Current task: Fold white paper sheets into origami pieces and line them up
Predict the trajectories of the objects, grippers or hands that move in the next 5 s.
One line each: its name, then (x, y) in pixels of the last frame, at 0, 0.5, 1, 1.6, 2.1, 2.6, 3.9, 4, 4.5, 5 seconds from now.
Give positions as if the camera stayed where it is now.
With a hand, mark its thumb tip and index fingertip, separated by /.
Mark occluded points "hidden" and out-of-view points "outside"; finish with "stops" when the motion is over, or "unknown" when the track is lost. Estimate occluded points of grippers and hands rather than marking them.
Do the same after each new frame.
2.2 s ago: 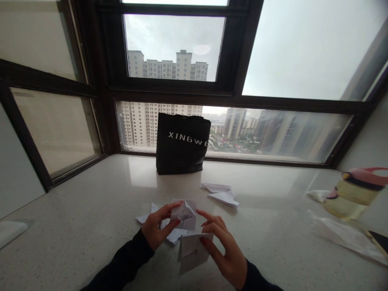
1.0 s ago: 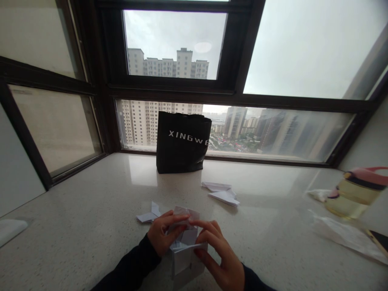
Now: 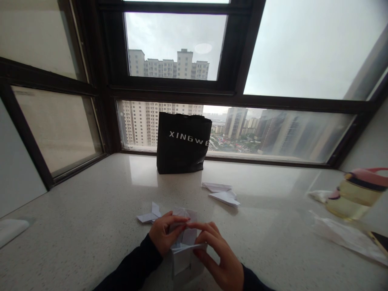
square white origami piece: (188, 262) (195, 239) (195, 238) (200, 232) (225, 226) (226, 216) stops
white origami ninja star: (174, 239) (174, 239) (174, 239) (174, 239) (174, 239) (174, 239) (195, 234) (196, 234) (196, 234) (193, 238)
white origami ninja star: hidden hidden hidden hidden hidden (177, 231) hidden hidden (178, 228) (185, 244)
left hand: (184, 227)/(188, 222) (195, 239)/(195, 230) (189, 230)/(191, 241) (190, 237)/(195, 224) (186, 237)/(195, 225) (165, 212)/(170, 205) (189, 231)/(182, 242) (187, 229)/(180, 237) (180, 239)/(172, 233) (194, 247)/(196, 234)
right hand: (200, 249)/(199, 252) (203, 229)/(201, 233) (202, 227)/(201, 233) (204, 230)/(206, 233) (225, 220)/(236, 226) (229, 212)/(238, 217) (196, 243)/(197, 231) (196, 241)/(200, 233) (197, 238)/(199, 236) (196, 246)/(193, 244)

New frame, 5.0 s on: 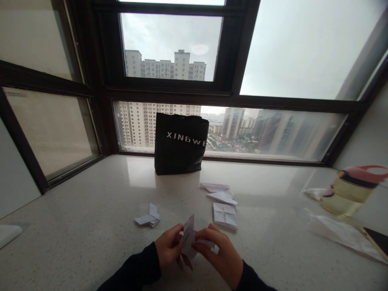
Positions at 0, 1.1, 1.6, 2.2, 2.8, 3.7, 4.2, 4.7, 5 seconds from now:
white origami ninja star: (190, 238) (192, 234) (190, 237) (191, 246) (195, 241) (232, 245) (240, 242) stops
white origami ninja star: (149, 217) (149, 217) (152, 215) (183, 250) hidden hidden hidden hidden hidden
left hand: (192, 247)/(194, 235) (189, 236)/(190, 230) (158, 217)/(148, 217) (179, 263)/(195, 248) (188, 248)/(190, 240) (187, 238)/(187, 241) (185, 235)/(189, 224) (187, 254)/(193, 234) (187, 252)/(192, 234)
right hand: (193, 247)/(191, 245) (197, 235)/(198, 235) (196, 237)/(198, 240) (197, 246)/(196, 253) (195, 246)/(196, 248) (241, 252)/(247, 243) (207, 249)/(204, 241) (176, 251)/(171, 241) (175, 251)/(172, 240)

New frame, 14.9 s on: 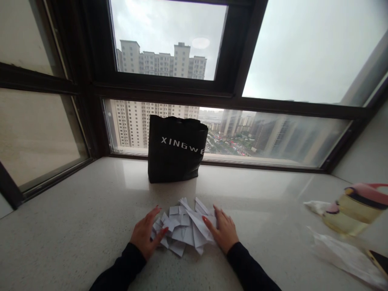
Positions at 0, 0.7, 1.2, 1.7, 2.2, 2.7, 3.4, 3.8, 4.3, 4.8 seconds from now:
triangular white paper plane: (200, 226) (190, 232) (194, 212) hidden hidden hidden hidden hidden hidden hidden
long white origami boat: (202, 207) (202, 207) (202, 207) (202, 207) (202, 207) (186, 192) hidden hidden hidden hidden
pile of white origami pieces: (182, 227) (173, 232) (174, 230) (174, 233) (178, 243) (180, 243) (178, 236) (177, 243) (180, 238) (177, 239)
left hand: (163, 230)/(161, 212) (148, 222)/(154, 206) (163, 231)/(169, 214) (165, 234)/(167, 215) (158, 232)/(169, 215) (175, 253)/(174, 228) (175, 229)/(173, 205) (158, 239)/(171, 229) (168, 266)/(172, 232) (157, 242)/(161, 224)
right hand: (205, 220)/(211, 206) (203, 222)/(204, 210) (207, 229)/(202, 215) (194, 233)/(197, 213) (199, 212)/(198, 204) (189, 202)/(189, 200) (194, 237)/(183, 223) (203, 230)/(197, 219) (190, 249)/(190, 221) (200, 234)/(205, 213)

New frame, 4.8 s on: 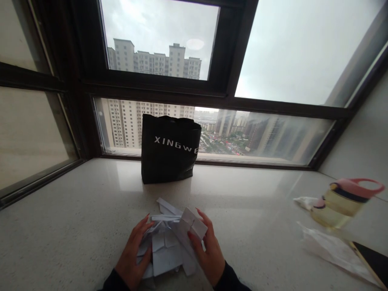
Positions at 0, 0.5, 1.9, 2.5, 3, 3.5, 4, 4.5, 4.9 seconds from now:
pile of white origami pieces: (170, 241) (169, 244) (169, 244) (170, 241) (168, 242) (153, 241) (126, 236) (112, 238) (102, 238)
left hand: (149, 245)/(153, 226) (142, 238)/(148, 223) (161, 253)/(161, 227) (174, 268)/(170, 226) (166, 242)/(166, 217) (197, 269)/(192, 227) (164, 234)/(163, 214) (183, 239)/(184, 217) (149, 236)/(148, 217)
right hand: (194, 234)/(198, 213) (197, 227)/(211, 207) (181, 255)/(185, 220) (186, 231)/(184, 217) (193, 239)/(187, 214) (202, 224)/(195, 211) (201, 226)/(194, 212) (200, 228)/(192, 213) (198, 227)/(191, 214)

